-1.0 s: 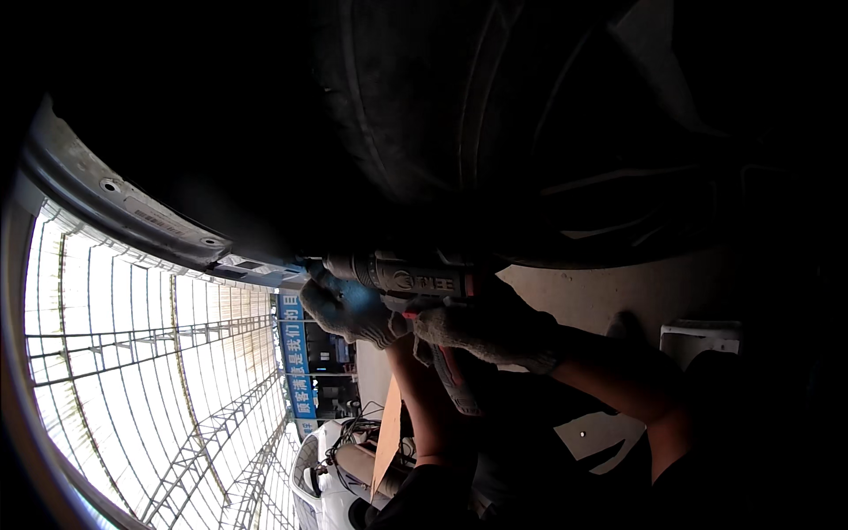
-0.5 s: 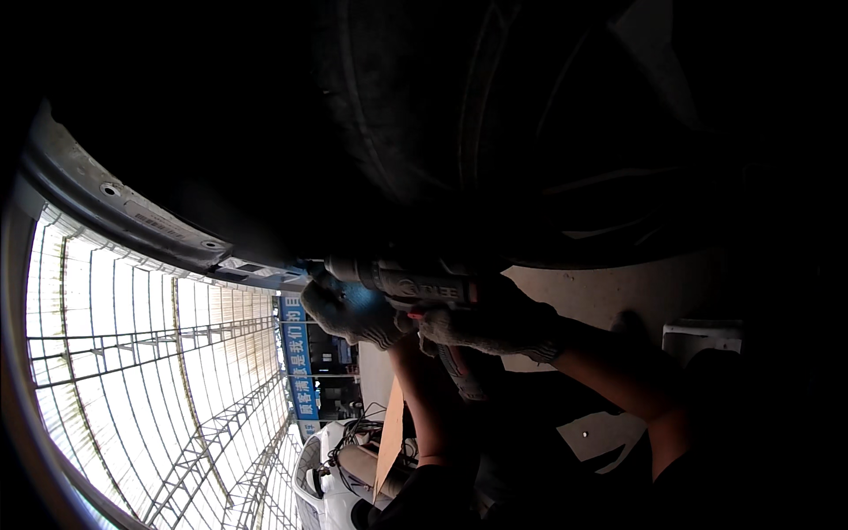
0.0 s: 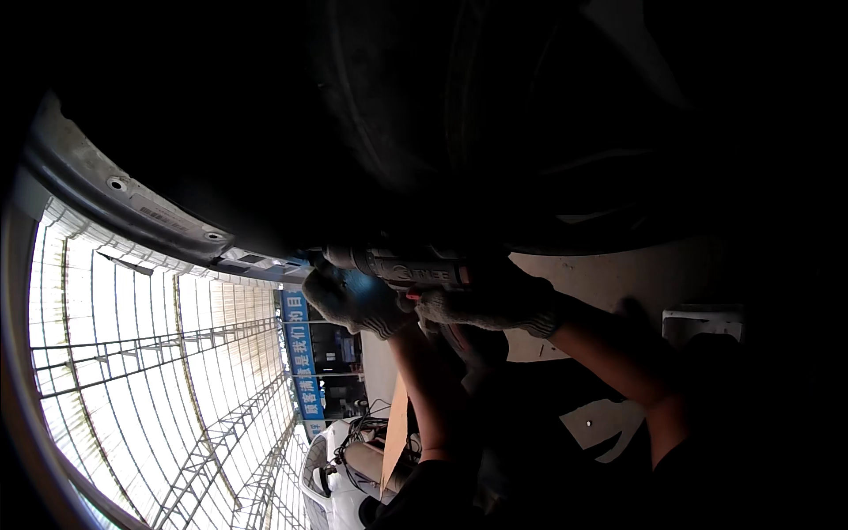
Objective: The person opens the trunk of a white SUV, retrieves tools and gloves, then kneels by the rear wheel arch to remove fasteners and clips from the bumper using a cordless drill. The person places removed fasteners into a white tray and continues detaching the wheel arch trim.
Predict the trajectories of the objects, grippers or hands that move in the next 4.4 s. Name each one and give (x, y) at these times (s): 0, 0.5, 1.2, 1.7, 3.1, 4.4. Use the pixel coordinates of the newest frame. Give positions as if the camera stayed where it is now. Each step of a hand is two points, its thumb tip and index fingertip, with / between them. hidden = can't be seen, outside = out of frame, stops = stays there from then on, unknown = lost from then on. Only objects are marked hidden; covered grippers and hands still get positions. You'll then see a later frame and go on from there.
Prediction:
red and black cordless drill: (411, 272) (480, 260) (643, 332) (687, 323) (777, 273) (789, 343)
left hand: (368, 265)/(333, 267) (375, 274)/(382, 281) (439, 273)/(447, 272) (463, 274)/(473, 274) (614, 302)/(611, 275) (643, 329)/(648, 319)
right hand: (434, 305)/(399, 247) (493, 315)/(479, 259) (658, 366)/(657, 321) (709, 338)/(709, 295) (790, 286)/(797, 250) unknown

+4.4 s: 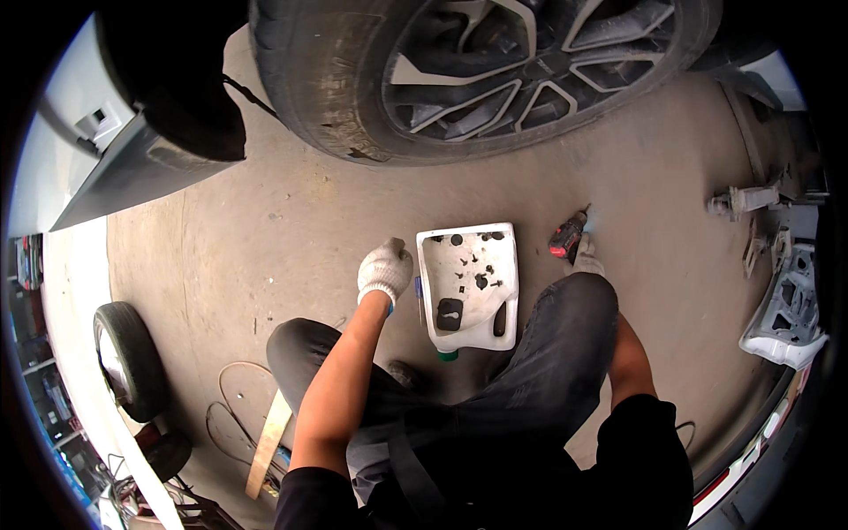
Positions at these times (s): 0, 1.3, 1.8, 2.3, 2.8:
left hand: (403, 255)/(400, 248) (271, 151)/(266, 156) (256, 144)/(268, 155) (252, 135)/(266, 156) (245, 142)/(259, 156)
right hand: (567, 262)/(587, 237) (471, 253)/(475, 245) (465, 255)/(471, 249) stops

